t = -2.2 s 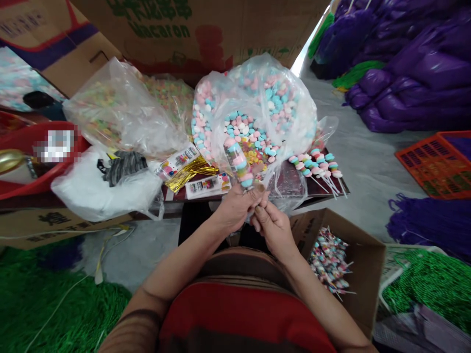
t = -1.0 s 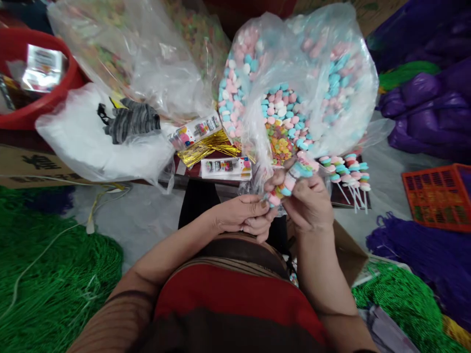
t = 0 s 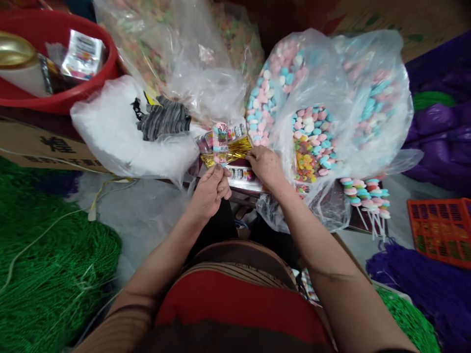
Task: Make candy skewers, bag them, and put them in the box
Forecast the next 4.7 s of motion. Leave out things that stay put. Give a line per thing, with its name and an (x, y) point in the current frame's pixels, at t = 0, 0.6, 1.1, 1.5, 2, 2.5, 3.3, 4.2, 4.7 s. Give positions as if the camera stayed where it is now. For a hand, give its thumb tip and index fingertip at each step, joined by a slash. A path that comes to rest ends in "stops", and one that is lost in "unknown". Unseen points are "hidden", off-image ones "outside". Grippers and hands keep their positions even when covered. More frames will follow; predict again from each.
bagged candy skewer: (220, 149) (225, 149) (246, 151) (263, 153) (280, 167) (285, 165) (286, 161) (286, 185) (277, 183)
gold twist tie: hidden (255, 147) (250, 169) (256, 174) (267, 184) (271, 186) (269, 180) hidden hidden
right hand: (248, 155)/(246, 158) (259, 147)/(256, 148) (250, 171)/(247, 173) (260, 177)/(254, 181) (265, 182)/(268, 190) (270, 184)/(269, 188) (273, 180)/(269, 181) (294, 187)/(288, 188) (285, 196)/(276, 199)

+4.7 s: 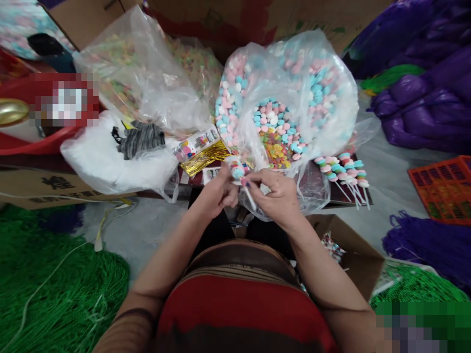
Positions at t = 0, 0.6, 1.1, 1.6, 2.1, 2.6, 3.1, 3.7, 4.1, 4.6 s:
bagged candy skewer: (238, 172) (316, 252) hidden hidden hidden hidden hidden hidden hidden hidden
clear printed candy wrapper: (212, 175) (212, 175) (212, 175) (249, 172) (265, 189) (267, 189) (269, 192) (267, 189) (246, 172) (245, 172)
left hand: (235, 163)/(242, 191) (278, 231)/(297, 224) (231, 168)/(227, 167) (244, 172)/(245, 171) (265, 193)/(259, 192) (260, 181)/(249, 196) (268, 188)/(257, 197) (256, 181)/(246, 195) (244, 167)/(236, 181) (242, 166)/(234, 185)
right hand: (247, 181)/(240, 186) (300, 210)/(297, 216) (368, 257)/(365, 260) (312, 197)/(299, 195) (276, 186)/(272, 183) (279, 183)/(275, 194) (278, 184)/(271, 202) (280, 180)/(274, 192) (354, 181)/(347, 179) (362, 183)/(355, 183)

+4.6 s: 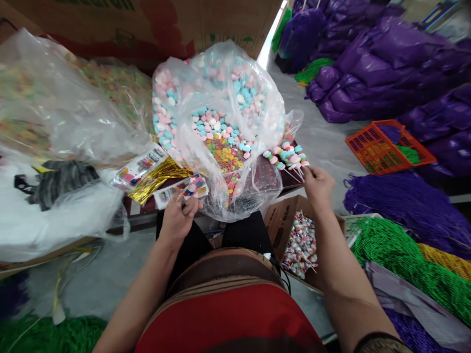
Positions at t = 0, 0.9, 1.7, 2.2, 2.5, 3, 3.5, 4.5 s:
clear printed candy wrapper: (191, 188) (183, 196) (190, 206) (171, 205) (153, 199) (174, 188) (169, 193) (172, 203)
pastel candy skewer: (297, 159) (231, 193) (233, 202) (224, 199) (209, 197) (200, 193) (195, 197) (190, 200)
left hand: (183, 185)/(186, 204) (181, 189)/(186, 202) (190, 195)/(185, 212) (151, 192)/(186, 178) (160, 197)/(188, 178) (197, 190)/(207, 192) (189, 181)/(199, 193) (168, 174)/(177, 187)
right hand: (303, 167)/(299, 168) (265, 201)/(258, 198) (262, 204)/(259, 205) (249, 208)/(248, 208) (240, 208)/(238, 208) (225, 214)/(220, 215) (218, 214)/(215, 217) (218, 214)/(216, 224)

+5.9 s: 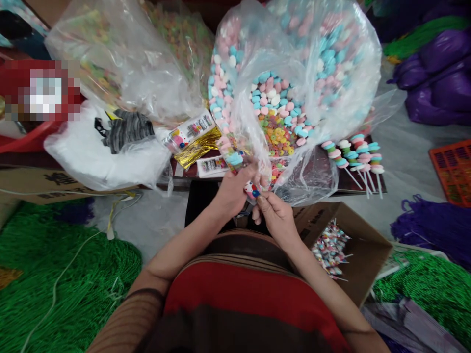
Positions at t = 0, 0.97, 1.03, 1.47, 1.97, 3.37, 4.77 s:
clear printed candy wrapper: (237, 165) (243, 166) (242, 166) (248, 159) (287, 189) (244, 162) (195, 158)
pastel candy skewer: (237, 163) (241, 162) (239, 161) (248, 159) (287, 189) (244, 162) (195, 158)
left hand: (258, 158)/(253, 162) (239, 167)/(254, 164) (250, 168)/(260, 161) (270, 176)/(272, 177) (288, 219)/(269, 232) (236, 177)/(237, 191) (196, 173)/(201, 185)
right hand: (257, 197)/(251, 203) (261, 194)/(255, 203) (259, 195)/(254, 205) (256, 196)/(249, 206) (289, 186)/(271, 180) (239, 169)/(238, 159) (224, 144)/(219, 145)

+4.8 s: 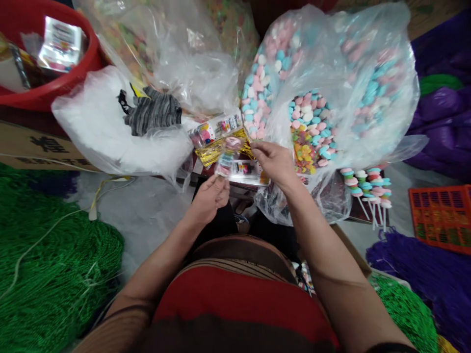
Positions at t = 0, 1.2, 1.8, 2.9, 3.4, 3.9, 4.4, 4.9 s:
clear printed candy wrapper: (227, 159) (208, 148) (213, 148) (253, 150) (258, 153) (262, 157) (266, 160) (269, 175)
pastel candy skewer: (227, 159) (208, 150) (213, 150) (253, 150) (258, 153) (262, 157) (266, 160) (269, 175)
gold twist tie: hidden hidden (258, 138) (246, 171) (249, 175) (252, 175) (250, 179) (245, 198)
left hand: (229, 177)/(225, 188) (212, 161)/(215, 176) (218, 161)/(218, 177) (243, 166)/(243, 178) unknown
right hand: (253, 149)/(246, 148) (250, 144)/(242, 140) (261, 122)/(257, 125) (250, 174)/(244, 175) (252, 178)/(244, 176) (255, 178)/(250, 180) (284, 166)/(287, 153) (280, 163)/(272, 157)

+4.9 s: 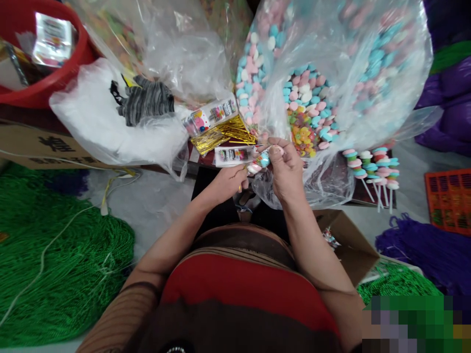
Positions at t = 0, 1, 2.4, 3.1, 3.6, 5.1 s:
clear printed candy wrapper: (263, 159) (264, 154) (263, 145) (270, 149) hidden (257, 147)
pastel candy skewer: (263, 159) (264, 154) (263, 145) (270, 149) hidden (257, 147)
gold twist tie: (241, 183) (242, 182) (254, 173) (255, 170) (262, 169) (263, 172)
left hand: (246, 171)/(245, 184) (247, 169)/(244, 179) (251, 167)/(252, 173) (254, 175)/(254, 178) unknown
right hand: (272, 144)/(266, 140) (271, 148)/(273, 134) (272, 163)/(274, 152) (259, 173)/(254, 175) (280, 163)/(277, 167) (279, 161)/(278, 165)

